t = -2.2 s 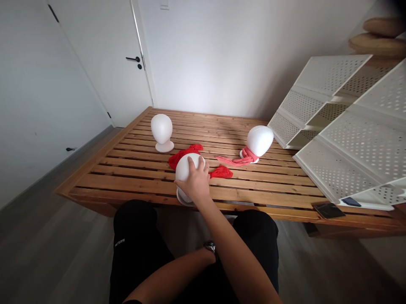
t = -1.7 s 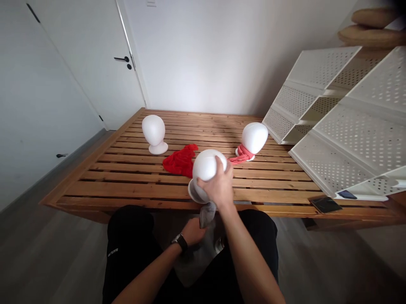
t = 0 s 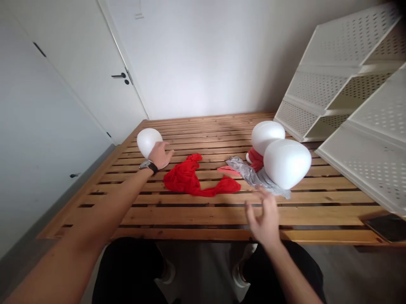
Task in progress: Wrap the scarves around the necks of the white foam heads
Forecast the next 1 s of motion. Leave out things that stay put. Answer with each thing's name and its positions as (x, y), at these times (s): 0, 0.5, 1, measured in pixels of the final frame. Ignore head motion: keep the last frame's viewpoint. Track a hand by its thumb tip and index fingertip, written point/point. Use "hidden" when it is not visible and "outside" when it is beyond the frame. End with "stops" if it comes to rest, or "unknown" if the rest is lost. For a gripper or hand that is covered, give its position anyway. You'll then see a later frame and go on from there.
left hand: (172, 151)/(169, 145) (159, 135)/(140, 129) (147, 132)/(124, 128)
right hand: (248, 203)/(252, 191) (227, 210)/(224, 200) (226, 210)/(224, 203)

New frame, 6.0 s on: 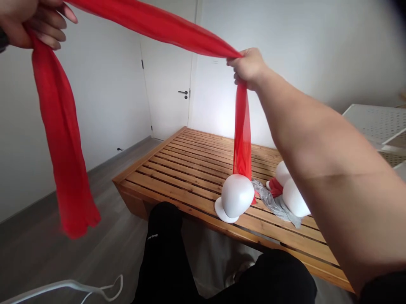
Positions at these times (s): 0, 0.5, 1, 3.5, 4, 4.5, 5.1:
red scarf: (155, 25) hidden hidden (216, 184) (252, 224) (243, 223) (222, 219)

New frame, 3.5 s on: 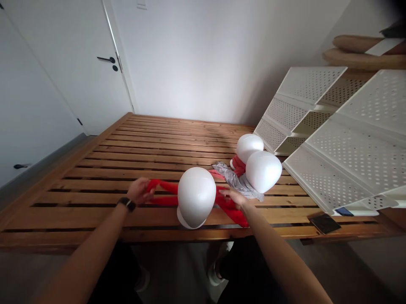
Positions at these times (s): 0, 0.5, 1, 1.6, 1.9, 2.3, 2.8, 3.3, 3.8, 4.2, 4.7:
white foam head: (196, 197) (196, 197) (196, 197) (196, 197) (196, 197) (196, 197) (196, 197) (183, 198) (191, 198) (192, 201) (196, 198)
red scarf: (168, 193) (220, 227) (210, 229) (185, 235) (179, 230) (175, 228) (161, 228) (201, 257) (188, 247) (168, 205) (180, 218)
left hand: (154, 178)/(155, 186) (199, 231)/(202, 223) unknown
right hand: (218, 189)/(224, 190) (195, 224)/(205, 214) (185, 241)/(189, 231) (217, 228)/(213, 229) (212, 228)/(210, 229) (211, 229)/(210, 227) (202, 215)/(215, 194) (168, 202)/(188, 176) (183, 208)/(197, 174) (191, 216)/(196, 179) (191, 214)/(203, 181)

